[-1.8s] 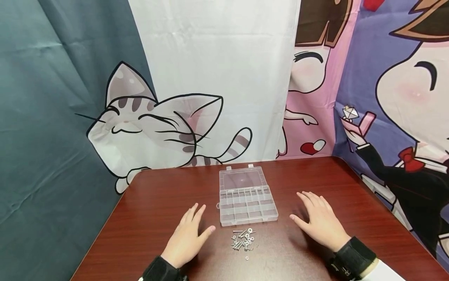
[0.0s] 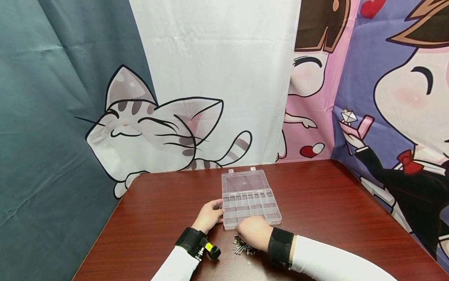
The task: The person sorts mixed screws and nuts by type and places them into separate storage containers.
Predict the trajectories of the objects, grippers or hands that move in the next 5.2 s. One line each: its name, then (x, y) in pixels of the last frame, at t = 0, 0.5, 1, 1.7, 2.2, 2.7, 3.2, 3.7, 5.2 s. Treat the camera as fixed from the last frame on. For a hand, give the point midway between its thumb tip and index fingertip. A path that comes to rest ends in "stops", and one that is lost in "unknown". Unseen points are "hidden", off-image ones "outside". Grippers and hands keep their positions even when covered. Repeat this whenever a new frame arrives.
long silver screw: (238, 233) (238, 231) (232, 205) (231, 207) (230, 213) stops
long silver screw: (244, 238) (244, 238) (244, 238) (244, 238) (244, 238) (244, 238) (244, 238) (243, 236) (230, 206)
right hand: (236, 235) (235, 233) (229, 208) (229, 208) (229, 208) (239, 225) (239, 237) (240, 237) (226, 207)

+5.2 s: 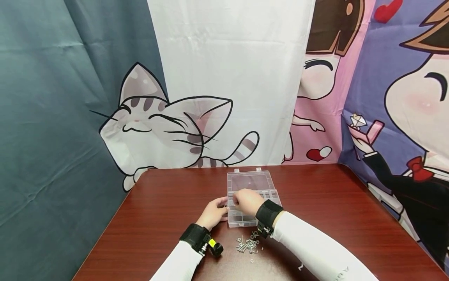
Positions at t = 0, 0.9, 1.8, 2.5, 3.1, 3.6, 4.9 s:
long silver screw: (241, 247) (241, 247) (241, 247) (241, 247) (241, 245) (240, 231) (235, 204)
right hand: (232, 205) (230, 206) (240, 234) (239, 248) (238, 248) (237, 229) (231, 207)

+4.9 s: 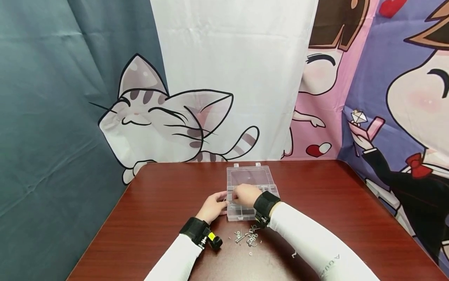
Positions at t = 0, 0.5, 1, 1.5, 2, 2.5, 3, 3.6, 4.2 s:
long silver screw: (239, 240) (239, 240) (239, 240) (239, 240) (239, 240) (238, 237) (238, 222) (235, 197) (235, 201)
right hand: (230, 202) (227, 204) (238, 223) (238, 235) (237, 239) (237, 239) (236, 224) (230, 198) (231, 202)

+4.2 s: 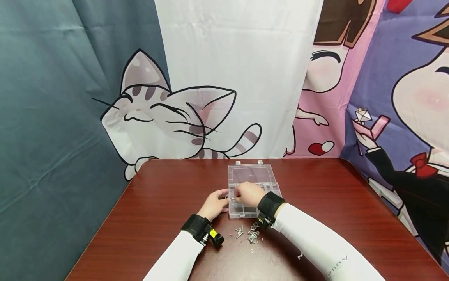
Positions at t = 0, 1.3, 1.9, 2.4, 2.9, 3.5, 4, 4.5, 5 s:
long silver screw: (239, 235) (239, 235) (239, 235) (239, 235) (237, 234) (237, 230) (241, 200) (238, 193) (236, 197)
right hand: (233, 199) (240, 214) (240, 229) (234, 236) (233, 237) (236, 234) (237, 203) (233, 195) (230, 199)

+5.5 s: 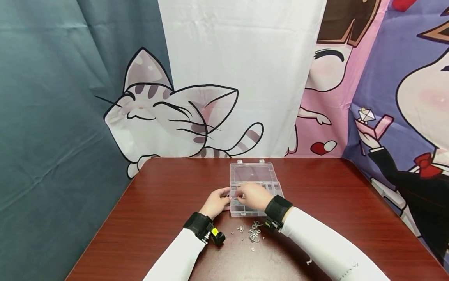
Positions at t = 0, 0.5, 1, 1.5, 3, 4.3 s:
long silver screw: (259, 226) (259, 226) (259, 226) (260, 224) (249, 192) (239, 201)
right hand: (231, 199) (251, 218) (257, 224) (258, 224) (246, 198) (235, 205)

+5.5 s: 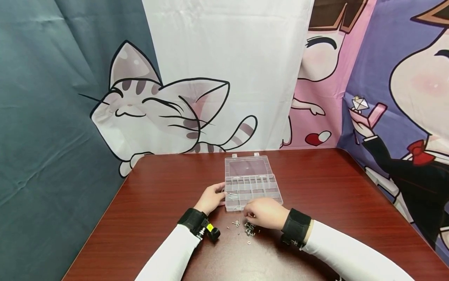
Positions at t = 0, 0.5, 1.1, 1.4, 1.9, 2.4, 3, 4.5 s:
silver screw: (235, 223) (234, 223) (232, 222) (231, 221) (236, 202) (235, 196) stops
right hand: (241, 219) (230, 222) (229, 222) (230, 222) (232, 204) (231, 199) (226, 202) (251, 213)

